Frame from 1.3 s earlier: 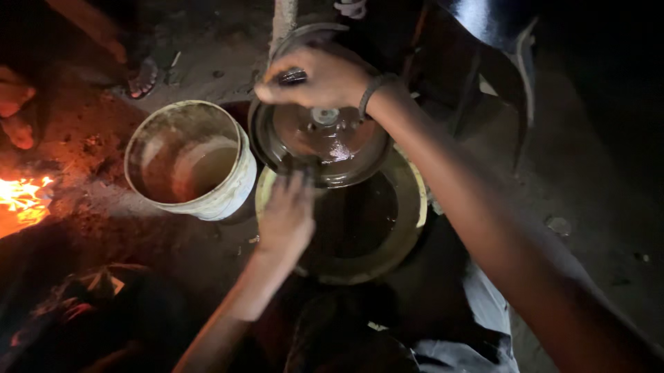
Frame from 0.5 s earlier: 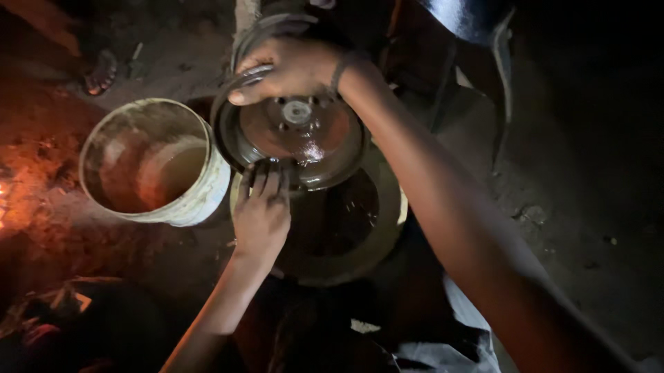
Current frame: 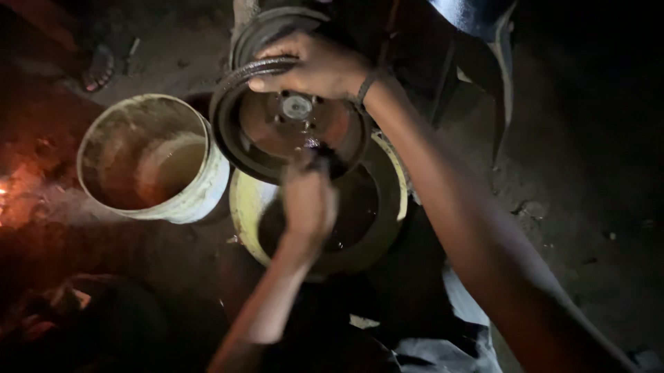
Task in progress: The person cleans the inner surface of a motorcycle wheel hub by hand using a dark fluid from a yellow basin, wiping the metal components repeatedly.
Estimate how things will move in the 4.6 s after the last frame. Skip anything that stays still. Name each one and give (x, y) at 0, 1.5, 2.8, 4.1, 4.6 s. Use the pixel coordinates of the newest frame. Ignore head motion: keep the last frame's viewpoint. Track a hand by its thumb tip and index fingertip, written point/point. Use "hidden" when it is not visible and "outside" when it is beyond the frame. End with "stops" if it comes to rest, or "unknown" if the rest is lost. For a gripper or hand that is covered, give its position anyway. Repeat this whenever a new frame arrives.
small dark scrubbing rag: (317, 155) (324, 155) (292, 155) (325, 151) (300, 151)
left hand: (324, 177)/(321, 168) (345, 183)/(327, 148) (289, 193)/(297, 164) (318, 167)/(325, 145) (294, 177)/(297, 161)
right hand: (252, 91)/(257, 62) (250, 92)/(256, 66) (285, 95)/(288, 57) (307, 94)/(304, 77) (347, 110)/(347, 99)

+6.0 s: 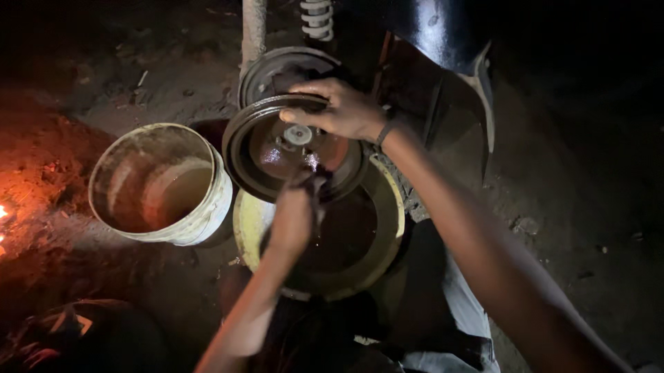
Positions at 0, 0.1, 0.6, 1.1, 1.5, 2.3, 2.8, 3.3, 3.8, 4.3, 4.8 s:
round metal wheel hub drum: (298, 135) (302, 135) (303, 138) (302, 141) (297, 138) (299, 120) (312, 122) (300, 123) (307, 117) stops
small dark scrubbing rag: (309, 179) (293, 182) (320, 179) (305, 192) (303, 184) (293, 170) (295, 206) (302, 191) (310, 175) (292, 171) (326, 164)
left hand: (315, 208)/(322, 183) (300, 203)/(303, 185) (333, 209)/(324, 207) (311, 225)/(312, 204) (304, 207)/(306, 192) (291, 194)/(299, 170) (295, 234)/(305, 211) (311, 257)/(312, 254) (309, 193)/(312, 179) (295, 196)/(296, 164) (321, 176)/(311, 150)
right hand: (286, 122)/(294, 92) (291, 123)/(299, 92) (292, 126)/(300, 97) (301, 131)/(311, 103) (305, 126)/(312, 100) (343, 115)/(355, 98) (362, 125)/(359, 112) (289, 108)/(296, 76) (368, 142)/(386, 121) (306, 103)/(306, 84) (404, 80)/(369, 75)

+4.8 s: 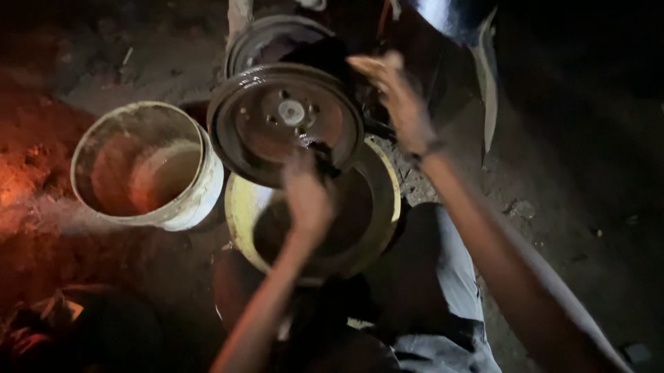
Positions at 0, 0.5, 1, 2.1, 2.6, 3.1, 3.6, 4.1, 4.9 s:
small dark scrubbing rag: (316, 159) (322, 158) (292, 164) (308, 160) (300, 167) (296, 167) (288, 175) (297, 163) (296, 168)
left hand: (312, 171)/(301, 145) (338, 164)/(328, 155) (327, 192)/(303, 170) (358, 182)/(316, 161) (335, 195)/(302, 167) (307, 205)/(295, 168) (299, 192)/(297, 174) (302, 191)/(301, 161) (300, 199)/(299, 190)
right hand: (394, 69)/(357, 65) (279, 90)/(289, 56) (302, 89)/(310, 60) (273, 83)/(280, 48) (326, 100)/(329, 91) (351, 133)/(370, 116) (339, 124)/(365, 99) (318, 90)/(327, 66) (320, 85)/(322, 70)

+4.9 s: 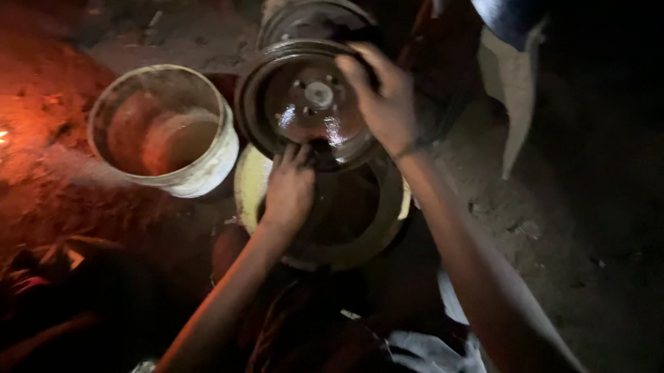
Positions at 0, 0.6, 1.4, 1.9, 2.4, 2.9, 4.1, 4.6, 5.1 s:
round metal wheel hub drum: (319, 94) (301, 86) (314, 93) (312, 84) (317, 89) (307, 95) (311, 92) (299, 84) (308, 96)
small dark scrubbing rag: (308, 150) (326, 143) (323, 148) (310, 132) (321, 226) (355, 220) (302, 145) (327, 136) (342, 145)
left hand: (308, 181)/(308, 173) (318, 164)/(322, 151) (318, 172)/(323, 160) (318, 165)/(318, 146) (313, 220)/(321, 210) (345, 226)/(348, 223) (309, 175)/(312, 146) (321, 171)/(321, 141) (343, 196)/(341, 151)
right hand: (345, 66)/(348, 53) (339, 55)/(338, 37) (386, 121)/(383, 121) (337, 38)/(336, 37) (412, 90)/(427, 94) (298, 73)/(306, 47) (343, 59)/(339, 65) (326, 56)/(329, 63) (309, 63)/(313, 54)

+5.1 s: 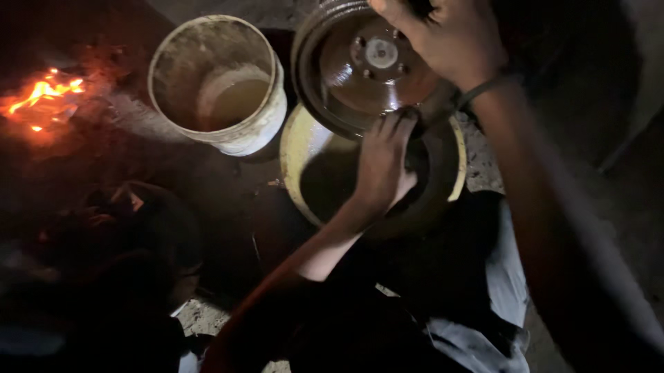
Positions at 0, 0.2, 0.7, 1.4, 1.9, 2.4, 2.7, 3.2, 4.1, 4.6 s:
round metal wheel hub drum: (381, 54) (385, 57) (388, 53) (381, 47) (382, 58) (368, 57) (378, 70) (382, 63) (375, 69) (373, 55)
small dark scrubbing rag: (406, 116) (357, 116) (374, 116) (387, 115) (385, 128) (392, 126) (381, 138) (390, 135) (373, 137) (377, 123)
left hand: (396, 172)/(403, 123) (361, 151)/(375, 120) (375, 161)/(388, 120) (383, 155)/(391, 115) (377, 147)/(396, 119) (382, 153)/(393, 124) (376, 148)/(390, 128) (380, 150)/(393, 125) (364, 153)/(376, 126) (372, 149)/(383, 120)
right hand: (391, 12)/(395, 2) (461, 71)/(461, 62) outside outside (491, 48)/(482, 23) (430, 126)/(430, 110) (487, 68)/(473, 50) (429, 113)/(425, 99) (429, 93)/(423, 84) (487, 47)/(477, 44)

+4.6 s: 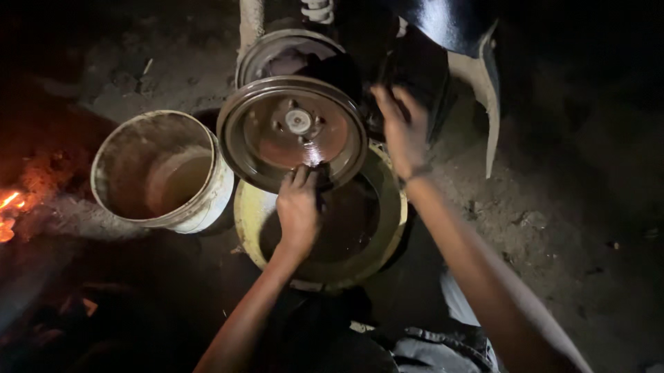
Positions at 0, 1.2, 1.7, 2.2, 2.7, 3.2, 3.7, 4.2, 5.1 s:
small dark scrubbing rag: (315, 175) (316, 181) (324, 167) (322, 169) (309, 178) (327, 169) (313, 174) (325, 157) (298, 165)
left hand: (317, 197)/(320, 171) (305, 205)/(322, 178) (321, 185)/(332, 165) (324, 189)/(327, 172) (309, 201)/(320, 173) (329, 207)/(328, 173) (315, 195)/(317, 183) (325, 189)/(327, 168) (291, 189)/(302, 171)
right hand: (383, 99)/(378, 97) (251, 107)/(267, 78) (262, 100)/(276, 90) (259, 108)/(271, 92) (271, 102)/(283, 79) (318, 106)/(321, 89) (353, 115)/(350, 111) (356, 132)/(378, 115) (330, 92)/(322, 82)

